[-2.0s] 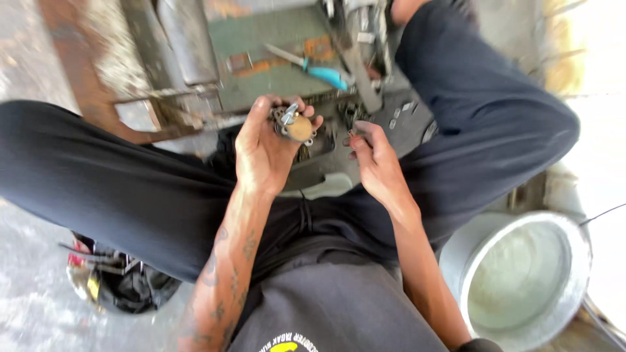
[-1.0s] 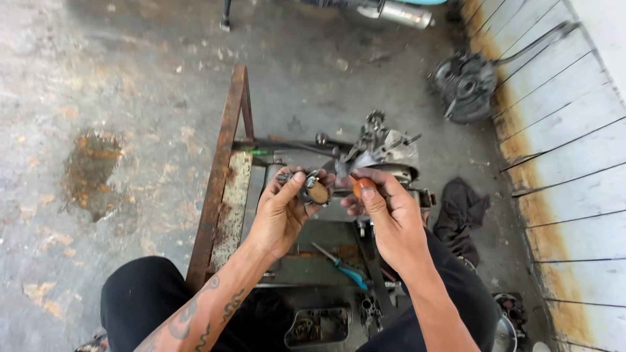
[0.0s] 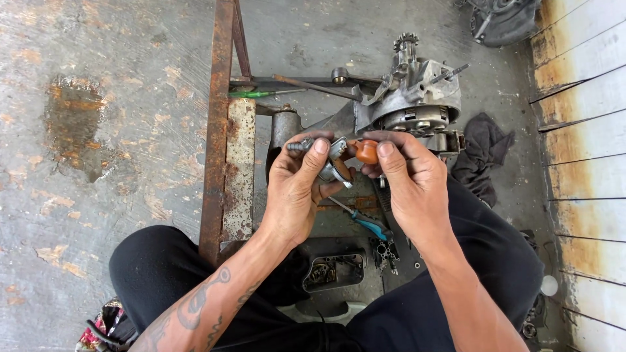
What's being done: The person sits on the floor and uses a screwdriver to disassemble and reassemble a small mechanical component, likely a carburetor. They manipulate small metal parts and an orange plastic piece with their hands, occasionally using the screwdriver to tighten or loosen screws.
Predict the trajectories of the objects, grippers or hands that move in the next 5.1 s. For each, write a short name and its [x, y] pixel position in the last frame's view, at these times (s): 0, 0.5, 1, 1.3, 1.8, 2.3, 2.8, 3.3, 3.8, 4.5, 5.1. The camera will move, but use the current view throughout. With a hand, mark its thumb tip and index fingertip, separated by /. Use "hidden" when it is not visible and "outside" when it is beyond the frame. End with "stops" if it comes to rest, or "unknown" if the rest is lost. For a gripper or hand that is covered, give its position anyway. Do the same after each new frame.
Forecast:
orange plastic float: [367, 152] [367, 153] [365, 153] [367, 153] [368, 159] [355, 149] [352, 151] [350, 155] stops
left hand: [321, 144]/[330, 138] [312, 141]/[327, 138] [310, 139]/[323, 136] [313, 141]/[325, 136] [310, 138]/[325, 135] [310, 139]/[322, 137] [313, 141]/[321, 138] [319, 146]/[324, 141] [320, 147]/[322, 142] [329, 165]/[318, 130] [331, 167]/[317, 131]
right hand: [382, 146]/[366, 137] [385, 142]/[364, 142] [359, 167]/[367, 141] [354, 166]/[362, 138] [369, 161]/[354, 153] [357, 158]/[360, 138] [350, 163]/[355, 143] [342, 169]/[354, 145] [341, 171]/[352, 148] stops

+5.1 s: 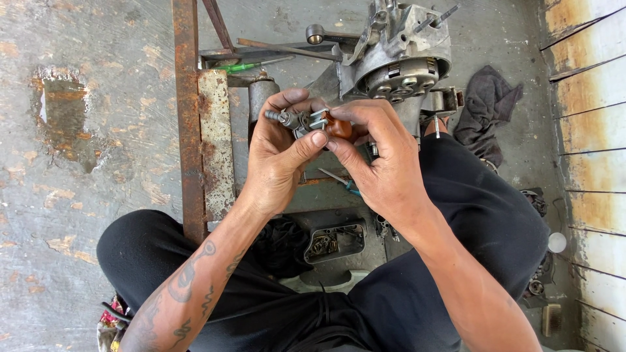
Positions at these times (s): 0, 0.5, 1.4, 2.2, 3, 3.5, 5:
metal carburetor float cover: [304, 122] [307, 134] [308, 159] [303, 143] [303, 138] [308, 138] [306, 155]
left hand: [319, 136]/[302, 95] [338, 153]/[300, 114] [347, 169]/[304, 134] [334, 155]/[288, 115] [331, 150]/[285, 107] [337, 150]/[293, 105] [337, 160]/[294, 120]
right hand: [328, 142]/[337, 113] [333, 146]/[341, 104] [331, 156]/[344, 122] [335, 153]/[338, 120] stops

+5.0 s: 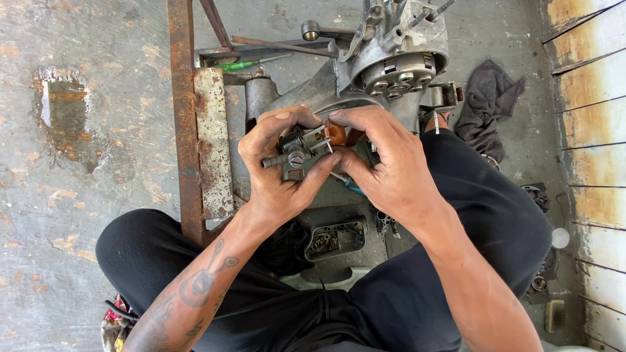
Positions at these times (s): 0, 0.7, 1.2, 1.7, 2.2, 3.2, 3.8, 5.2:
metal carburetor float cover: [301, 154] [299, 154] [298, 153] [288, 131] [298, 123] [305, 128] [299, 125] [299, 129]
orange plastic float: [335, 134] [335, 132] [333, 133] [324, 134] [328, 134] [328, 136] [330, 136] [324, 126]
left hand: [334, 157]/[287, 119] [335, 154]/[285, 117] [333, 158]/[283, 119] [315, 145]/[264, 89] [299, 128]/[272, 73] [300, 128]/[304, 119] [294, 124]/[290, 97] [322, 137]/[279, 83]
right hand: [335, 153]/[336, 115] [336, 152]/[331, 114] [333, 151]/[332, 118] [319, 156]/[322, 117] [315, 156]/[328, 119] [316, 159]/[332, 124] [319, 158]/[330, 121] [332, 139]/[345, 123]

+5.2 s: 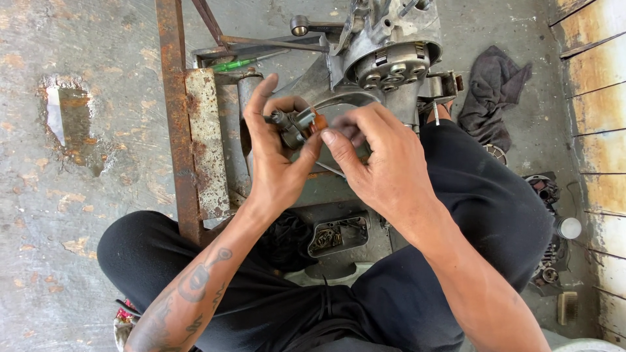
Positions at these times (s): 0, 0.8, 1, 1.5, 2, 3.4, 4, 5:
metal carburetor float cover: [293, 127] [305, 137] [308, 136] [310, 135] [299, 130] [296, 124] [298, 121] [303, 124]
left hand: [318, 134]/[271, 81] [327, 145]/[293, 97] [328, 144]/[297, 96] [325, 141]/[302, 99] [321, 136]/[289, 90] [312, 131]/[294, 94] [306, 130]/[296, 97] [297, 123]/[299, 99]
right hand: [325, 136]/[338, 120] [327, 137]/[339, 138] [329, 139]/[341, 135] [331, 138]/[339, 138] [319, 147]/[332, 130] [313, 154]/[321, 108] stops

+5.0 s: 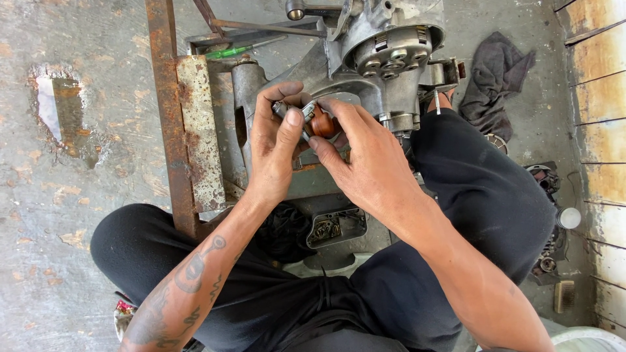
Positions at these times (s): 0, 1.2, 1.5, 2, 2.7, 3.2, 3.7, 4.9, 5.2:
metal carburetor float cover: [301, 115] [302, 118] [305, 119] [305, 120] [304, 119] [303, 119] [304, 124] [282, 120] [287, 118]
orange plastic float: [323, 123] [321, 130] [323, 131] [322, 131] [322, 131] [322, 128] [325, 132] [309, 124] [313, 122]
left hand: [294, 115]/[297, 89] [301, 114]/[300, 95] [304, 115]/[304, 96] [304, 115]/[304, 97] [303, 114]/[304, 96] [300, 112]/[300, 92] [307, 123]/[309, 105] [273, 115]/[274, 92] [263, 112]/[251, 67]
right hand: [313, 144]/[321, 102] [314, 155]/[322, 111] [316, 155]/[324, 114] [315, 158]/[325, 113] [315, 160]/[324, 113] [313, 151]/[322, 106] [319, 142]/[329, 116] [297, 156]/[308, 108] [307, 148]/[312, 111]

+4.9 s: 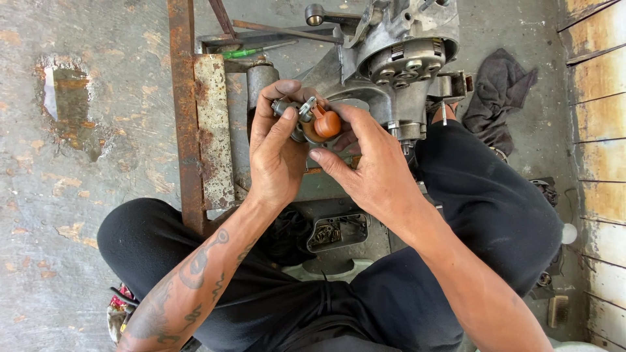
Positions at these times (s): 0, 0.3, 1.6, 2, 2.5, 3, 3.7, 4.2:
metal carburetor float cover: [300, 117] [306, 116] [321, 163] [313, 207] [305, 213] [303, 212] [317, 212] [327, 210]
orange plastic float: [327, 123] [331, 122] [337, 162] [325, 218] [315, 225] [314, 224] [328, 227] [334, 226]
left hand: [292, 113]/[294, 89] [283, 109]/[273, 64] [275, 128]/[315, 146] [296, 187]/[315, 189] [292, 193]/[309, 180] [289, 194]/[308, 180] [303, 195]/[323, 184] [311, 193]/[331, 180]
right hand: [313, 155]/[327, 107] [324, 146]/[331, 111] [374, 193]/[374, 184] [338, 215]/[342, 208] [356, 217]/[362, 217] [368, 208]/[373, 209] [355, 217]/[359, 212] [360, 224]/[366, 206]

